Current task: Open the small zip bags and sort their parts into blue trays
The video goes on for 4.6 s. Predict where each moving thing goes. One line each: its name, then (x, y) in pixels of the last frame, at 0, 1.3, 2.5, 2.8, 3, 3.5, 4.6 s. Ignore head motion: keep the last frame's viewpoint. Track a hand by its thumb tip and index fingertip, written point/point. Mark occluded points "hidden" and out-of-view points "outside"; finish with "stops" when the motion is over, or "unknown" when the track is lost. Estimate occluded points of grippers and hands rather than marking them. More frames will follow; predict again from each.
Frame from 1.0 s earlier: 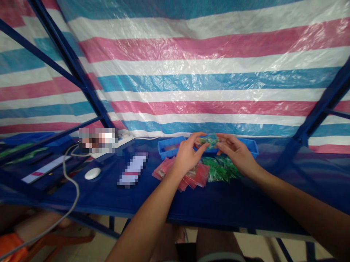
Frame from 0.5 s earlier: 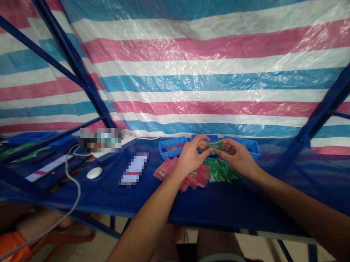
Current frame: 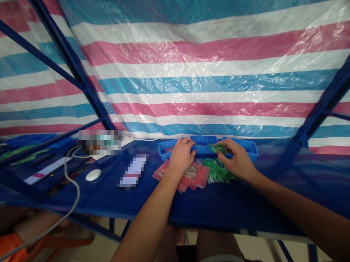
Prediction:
green zip bag: (218, 149) (207, 147) (207, 147) (207, 147) (207, 147) (207, 147) hidden
pink zip bag: (192, 173) (192, 173) (192, 173) (192, 173) (192, 173) (192, 176) (212, 150)
left hand: (196, 149)/(198, 144) (195, 151)/(196, 148) (194, 152)/(197, 149) (198, 146)/(198, 146) (198, 143)/(198, 144) (201, 142)/(202, 145) (207, 149)/(203, 137)
right hand: (218, 152)/(216, 147) (212, 148)/(209, 143) (222, 151)/(216, 148) (217, 153)/(214, 148) (205, 186)/(195, 167) (205, 187)/(196, 178) (221, 142)/(217, 146)

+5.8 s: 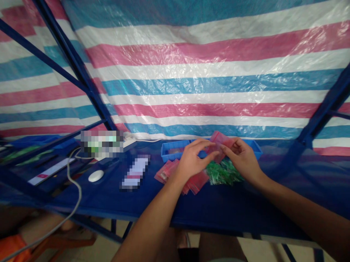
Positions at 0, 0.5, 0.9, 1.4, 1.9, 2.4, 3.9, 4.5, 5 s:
pink zip bag: (218, 146) (215, 147) (222, 145) (213, 145) (215, 147) (216, 147) (180, 136) (181, 147) (185, 148)
left hand: (218, 154)/(217, 145) (212, 146)/(211, 145) (214, 149)/(213, 145) (210, 148)/(213, 148) (213, 149)/(209, 140) (212, 148)/(208, 140) (179, 138)/(177, 135) (178, 147)/(177, 147) (179, 142)/(177, 146)
right hand: (222, 147)/(225, 146) (222, 146)/(226, 136) (224, 145)/(224, 141) (223, 145)/(225, 137) (223, 145)/(224, 144) (224, 144)/(225, 144) (226, 141)/(222, 142) (220, 146)/(217, 146) (210, 188)/(202, 167)

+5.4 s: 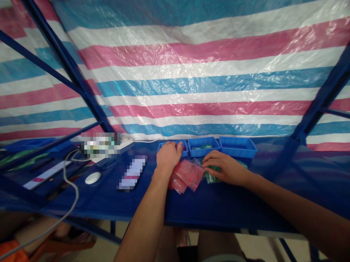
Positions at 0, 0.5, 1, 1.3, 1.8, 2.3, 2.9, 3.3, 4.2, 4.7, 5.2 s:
pink zip bag: (177, 148) (169, 149) stops
small clear zip bag: (205, 167) (209, 148) (209, 155) (209, 155) (209, 155) (208, 154) (208, 152) (200, 144) hidden hidden hidden
pink zip bag: (192, 175) (192, 175) (192, 175) (192, 175) (192, 175) (192, 175) (192, 175) (192, 175) (192, 175) (195, 170) (202, 151)
left hand: (182, 143)/(178, 148) (208, 153)/(208, 148) (207, 158)/(209, 158) (205, 160)/(208, 160) (206, 158)/(208, 157) (206, 156)/(207, 156) (208, 153)/(213, 150) (200, 146)/(198, 144) (198, 145)/(197, 150) (204, 149)/(205, 152) (207, 150)/(205, 148)
right hand: (207, 170)/(202, 171) (214, 149)/(213, 151) (210, 156)/(211, 154) (210, 156)/(210, 155) (211, 155)/(210, 154) (211, 155)/(210, 153) (212, 153)/(212, 152) (211, 153)/(209, 151) (206, 173)/(201, 168) (208, 161)/(207, 160) (212, 151)/(212, 143)

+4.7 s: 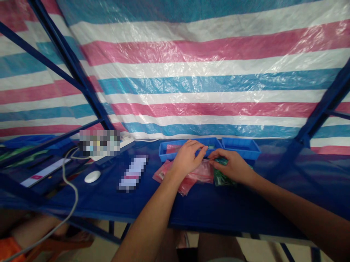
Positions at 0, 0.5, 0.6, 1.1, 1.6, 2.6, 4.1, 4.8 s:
pink zip bag: (202, 172) (213, 151) (214, 153) (209, 152) (210, 152) (211, 143) (179, 137) (183, 145)
left hand: (208, 149)/(208, 153) (211, 150)/(208, 148) (212, 151)/(208, 149) (210, 153)/(209, 151) (208, 152)/(207, 151) (207, 146)/(208, 144) (173, 138)/(177, 138) (178, 142)/(179, 146)
right hand: (212, 162)/(210, 160) (216, 152)/(216, 143) (217, 151)/(217, 144) (215, 153)/(216, 146) (216, 155)/(216, 150) (223, 143)/(224, 136) (219, 146)/(218, 145) (218, 146)/(217, 147)

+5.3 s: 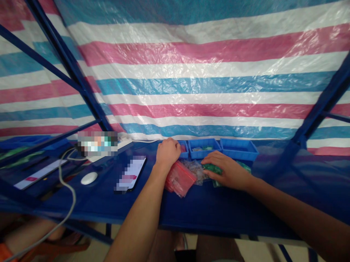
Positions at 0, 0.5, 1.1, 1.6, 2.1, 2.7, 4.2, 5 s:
pink zip bag: (182, 148) (178, 149) (171, 151) stops
small clear zip bag: (196, 170) (196, 169) (206, 157) (205, 156) (208, 156) (207, 154) (210, 154) (209, 151)
left hand: (177, 145)/(178, 148) (186, 147)/(191, 148) (206, 156)/(208, 154) (201, 157)/(202, 156) (206, 160)/(208, 158) (208, 156)/(207, 147) (209, 157)/(211, 156) (211, 153)/(209, 154)
right hand: (206, 172)/(200, 166) (202, 177)/(196, 177) (211, 158)/(207, 154) (210, 159)/(209, 154) (210, 159)/(210, 154) (211, 157)/(212, 154) (213, 156)/(213, 155) (214, 155)/(213, 149)

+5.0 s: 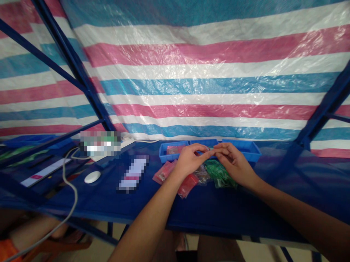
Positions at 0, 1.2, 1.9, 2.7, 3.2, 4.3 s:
small clear zip bag: hidden hidden (200, 174) (212, 153) (213, 154) (214, 155)
left hand: (214, 153)/(212, 154) (204, 145)/(204, 140) (205, 146)/(205, 143) (210, 156)/(212, 147) (215, 157)/(213, 148) (213, 161)/(214, 154)
right hand: (217, 155)/(215, 149) (205, 186)/(195, 175) (208, 179)/(204, 180) (215, 155)/(216, 152) (214, 158)/(214, 153) (216, 161)/(215, 152)

